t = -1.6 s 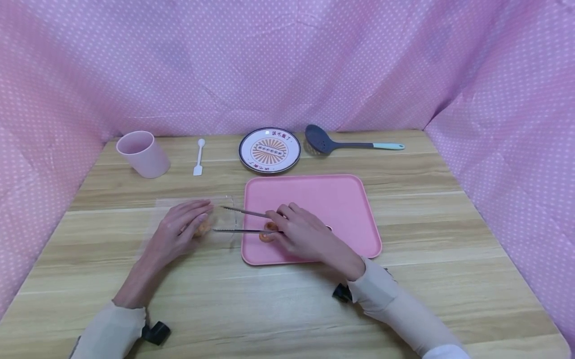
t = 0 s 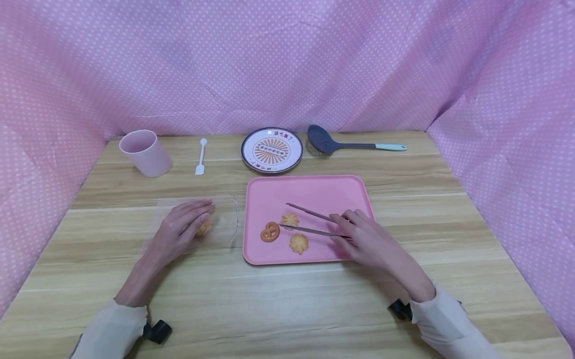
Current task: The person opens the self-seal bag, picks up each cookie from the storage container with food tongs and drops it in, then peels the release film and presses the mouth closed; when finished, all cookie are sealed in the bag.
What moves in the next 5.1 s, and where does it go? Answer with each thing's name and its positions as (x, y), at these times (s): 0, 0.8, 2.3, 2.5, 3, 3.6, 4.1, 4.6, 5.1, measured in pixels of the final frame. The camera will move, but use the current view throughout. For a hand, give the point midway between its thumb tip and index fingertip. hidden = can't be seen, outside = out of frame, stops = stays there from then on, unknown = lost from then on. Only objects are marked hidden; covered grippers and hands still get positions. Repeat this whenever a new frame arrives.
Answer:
metal food tongs: (337, 227) (346, 229) (335, 224) (326, 222) (297, 219) (274, 218) (265, 217) (275, 219) (297, 221)
round golden cookie: (289, 220) (289, 220) (283, 215) (274, 215) (246, 214) (224, 215) (216, 214) (225, 218) (225, 218)
right hand: (331, 230) (341, 232) (331, 226) (322, 224) (292, 223) (267, 221) (259, 220) (269, 221) (291, 224)

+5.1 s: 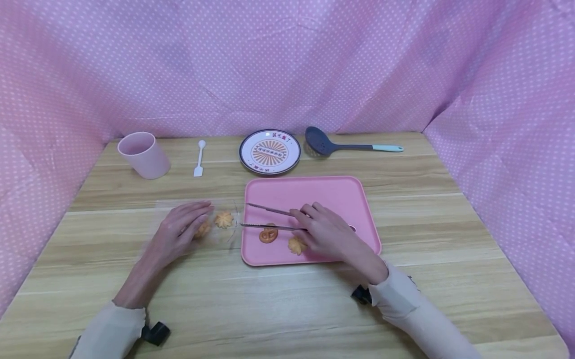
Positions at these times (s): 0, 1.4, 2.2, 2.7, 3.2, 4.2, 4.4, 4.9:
metal food tongs: (296, 221) (322, 235) (321, 235) (314, 231) (295, 225) (273, 222) (271, 221) (267, 220)
pretzel-shaped cookie: (269, 233) (269, 233) (268, 233) (260, 227) (241, 221) (221, 218) (220, 217) (217, 216)
right hand: (289, 225) (315, 239) (314, 239) (307, 235) (288, 229) (264, 225) (262, 224) (257, 223)

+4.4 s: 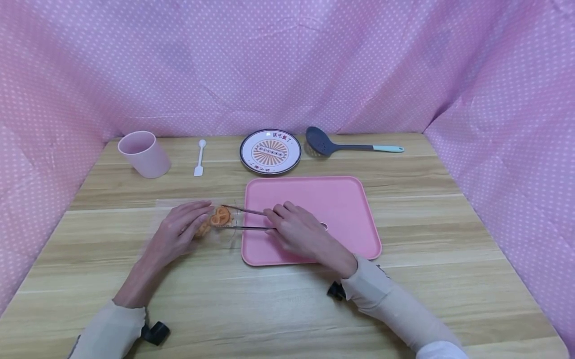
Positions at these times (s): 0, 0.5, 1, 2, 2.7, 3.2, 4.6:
metal food tongs: (271, 221) (267, 220) (273, 221) (308, 229) (336, 239) (353, 249) (346, 237)
round golden cookie: (297, 244) (297, 244) (297, 244) (297, 244) (297, 244) (297, 244) (288, 230)
right hand: (262, 224) (258, 223) (264, 223) (301, 231) (331, 241) (345, 251) (338, 238)

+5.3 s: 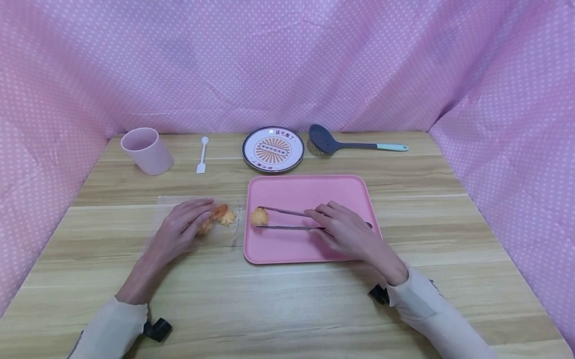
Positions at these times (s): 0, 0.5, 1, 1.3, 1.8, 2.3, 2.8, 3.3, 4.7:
metal food tongs: (313, 222) (294, 219) (281, 220) (275, 219) (269, 217) (272, 219) (305, 220) (350, 213) (416, 226)
round golden cookie: (260, 216) (240, 214) (228, 213) (222, 212) (219, 210) stops
right hand: (307, 224) (286, 222) (271, 222) (265, 222) (258, 220) (261, 221) (295, 220) (347, 214) (418, 224)

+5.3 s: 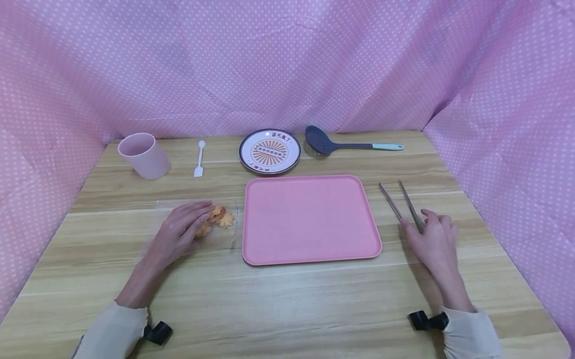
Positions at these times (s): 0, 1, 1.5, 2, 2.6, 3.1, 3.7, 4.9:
round golden cookie: (226, 220) (226, 220) (226, 220) (226, 220) (226, 220) (226, 220) (226, 220) (219, 207)
pretzel-shaped cookie: (219, 212) (219, 212) (219, 212) (219, 212) (219, 212) (219, 212) (219, 212) (208, 216)
left hand: (205, 215) (206, 215) (205, 214) (204, 215) (204, 216) (204, 206) (227, 201) (197, 187)
right hand: (415, 218) (254, 257) (218, 256) (212, 252) (211, 253) (210, 254) (210, 255) (226, 240)

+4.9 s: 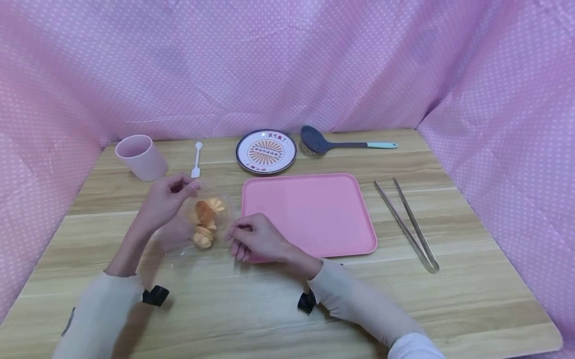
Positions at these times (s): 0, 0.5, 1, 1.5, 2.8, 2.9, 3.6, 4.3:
clear self-seal bag: (199, 225) (219, 205) (263, 198) (270, 205) (263, 214) (264, 214) (271, 223) (270, 225)
pretzel-shaped cookie: (205, 214) (206, 223) (250, 220) (258, 227) (250, 234) (250, 234) (258, 244) (259, 244)
left hand: (194, 186) (177, 168) (210, 175) (223, 175) (254, 184) (255, 186) (259, 197) (260, 198)
right hand: (223, 238) (262, 205) (305, 189) (316, 190) (257, 180) (256, 179) (263, 188) (267, 190)

